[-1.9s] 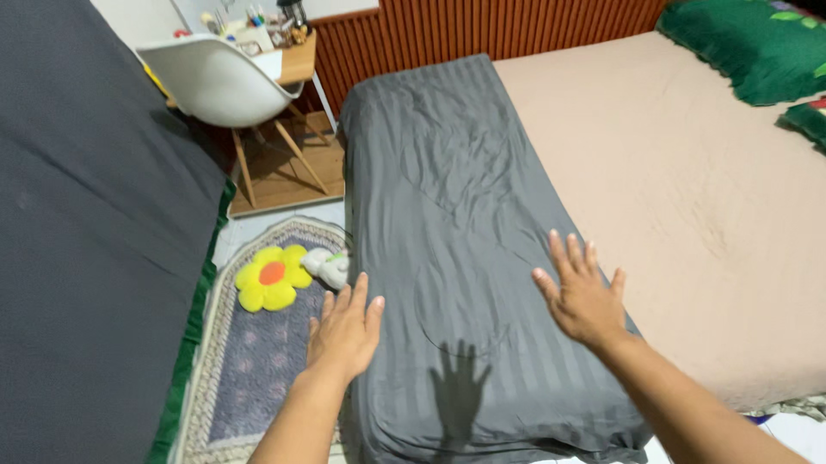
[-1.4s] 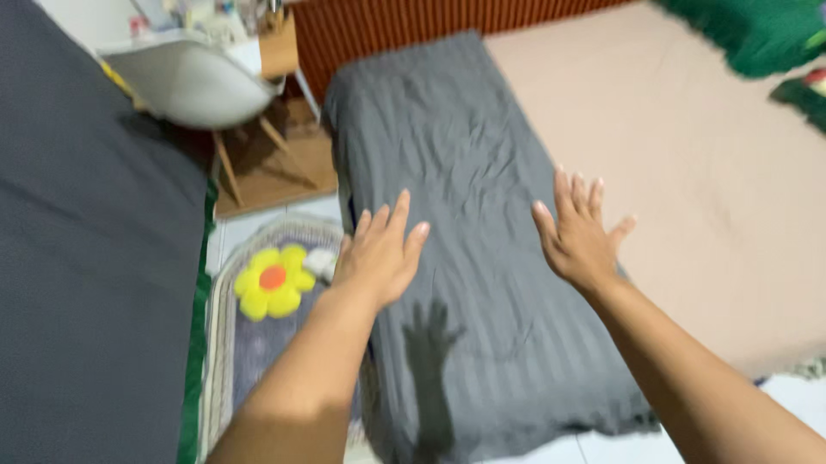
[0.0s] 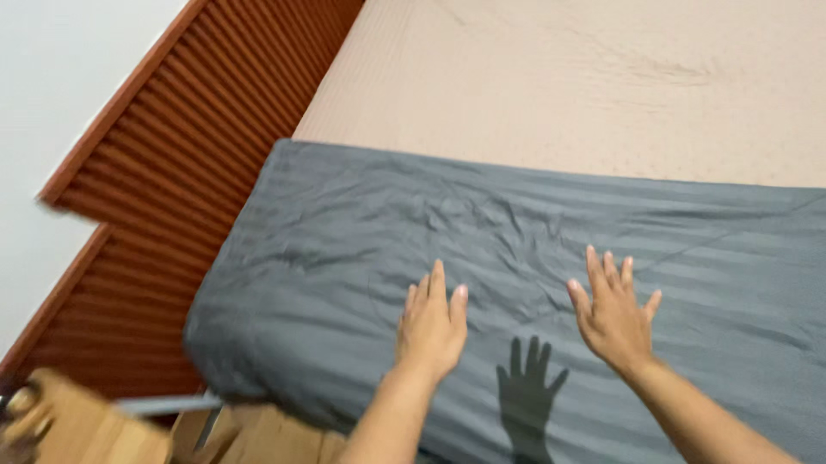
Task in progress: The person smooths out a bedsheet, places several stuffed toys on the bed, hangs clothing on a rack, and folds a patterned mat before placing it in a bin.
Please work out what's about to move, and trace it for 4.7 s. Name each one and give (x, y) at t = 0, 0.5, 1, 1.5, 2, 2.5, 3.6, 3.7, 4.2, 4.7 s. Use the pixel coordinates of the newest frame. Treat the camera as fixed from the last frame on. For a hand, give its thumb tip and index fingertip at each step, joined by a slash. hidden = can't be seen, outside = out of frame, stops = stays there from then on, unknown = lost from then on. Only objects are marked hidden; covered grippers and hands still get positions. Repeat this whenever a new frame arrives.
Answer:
left hand: (465, 289)/(436, 260) (516, 256)/(510, 236) (318, 247)/(295, 235) (399, 202)/(388, 182) (269, 260)/(247, 251) (241, 320)/(219, 315) (460, 330)/(451, 299) (479, 342)/(471, 308) (509, 462)/(515, 414) outside
right hand: (570, 286)/(593, 250) (527, 249)/(548, 224) (391, 265)/(400, 240) (401, 202)/(412, 180) (320, 260)/(320, 239) (284, 344)/(278, 316) (535, 323)/(545, 287) (542, 342)/(552, 305) outside/(577, 422) outside

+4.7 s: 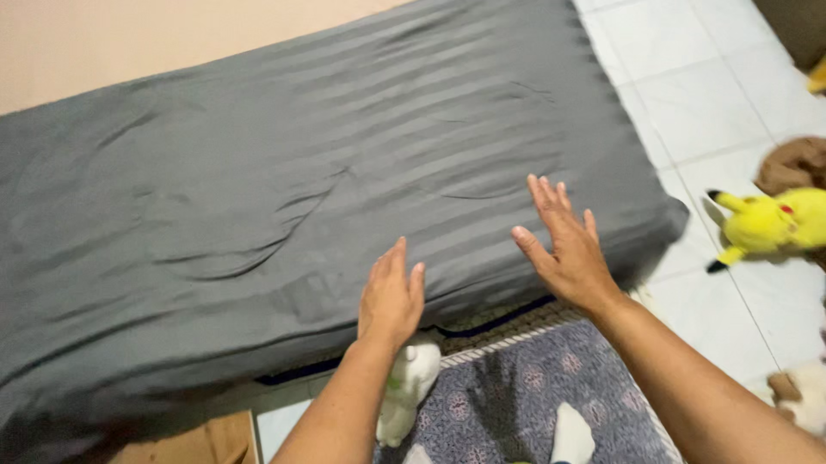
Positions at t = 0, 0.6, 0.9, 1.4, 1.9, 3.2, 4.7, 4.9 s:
yellow Pikachu plush: (778, 222) (778, 222) (778, 222) (788, 216) (719, 237) outside outside outside
left hand: (419, 269)/(399, 240) (771, 224)/(735, 197) outside/(822, 184) (751, 199)/(729, 199) (669, 233)/(657, 236) outside outside outside
right hand: (515, 235)/(532, 180) outside outside (795, 223)/(805, 209) (723, 247)/(725, 234) outside outside outside

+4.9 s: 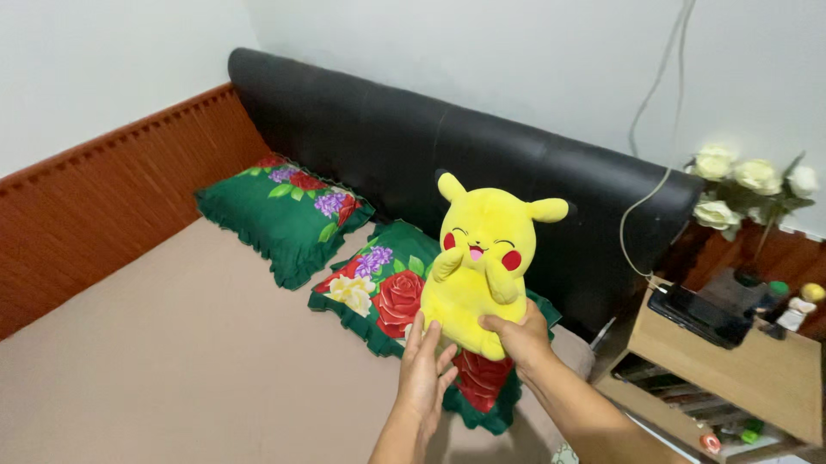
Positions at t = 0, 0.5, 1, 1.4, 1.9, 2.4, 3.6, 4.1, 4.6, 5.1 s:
yellow Pikachu plush: (481, 268) (454, 256) (438, 260) (412, 258) stops
left hand: (433, 321)/(423, 310) (396, 274)/(413, 276) (384, 278)/(398, 281) (278, 294)/(297, 286) unknown
right hand: (481, 317)/(487, 292) (449, 287)/(465, 273) (435, 291)/(463, 280) (370, 263)/(378, 251) outside unknown

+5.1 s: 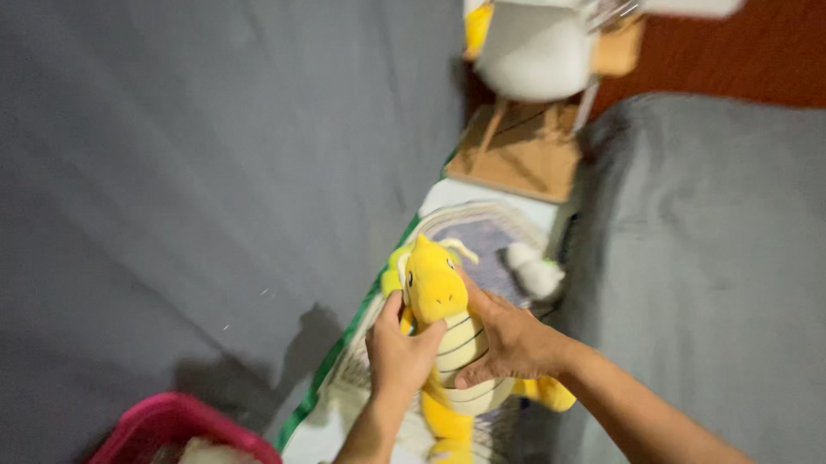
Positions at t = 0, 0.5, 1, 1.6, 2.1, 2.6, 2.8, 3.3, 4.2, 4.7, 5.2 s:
orange-yellow Dragonite plush: (454, 348) outside hidden hidden outside outside outside outside hidden hidden hidden
left hand: (440, 318)/(420, 296) outside unknown
right hand: (460, 386)/(447, 266) outside unknown

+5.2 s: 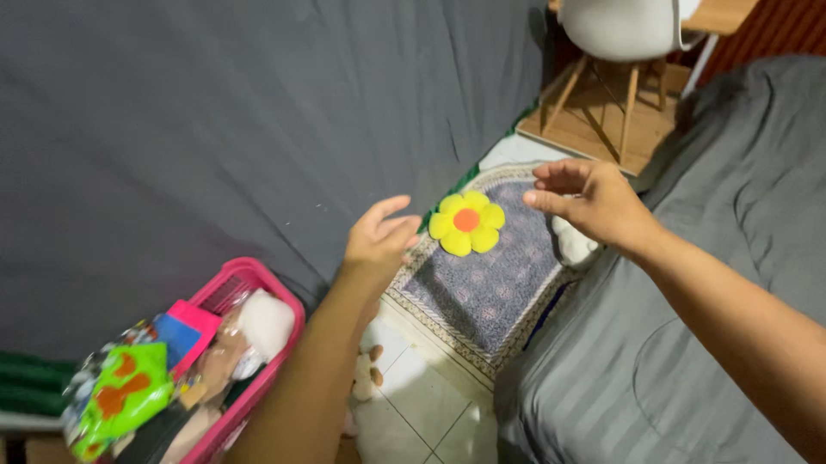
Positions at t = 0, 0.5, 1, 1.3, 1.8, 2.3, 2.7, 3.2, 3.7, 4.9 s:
yellow flower cushion: (466, 222) (466, 222) (466, 222) (448, 223) (507, 197) (604, 193) outside outside hidden hidden
left hand: (412, 226)/(407, 204) (432, 181)/(432, 179) (429, 228)/(429, 232) (437, 233)/(436, 237) (444, 195)/(437, 223) (529, 147)/(533, 154) (744, 247)/(735, 240) outside unknown
right hand: (530, 202)/(536, 181) (490, 181)/(499, 181) (476, 243)/(486, 253) (467, 242)/(469, 246) (540, 168)/(524, 165) (777, 187)/(716, 195) outside unknown

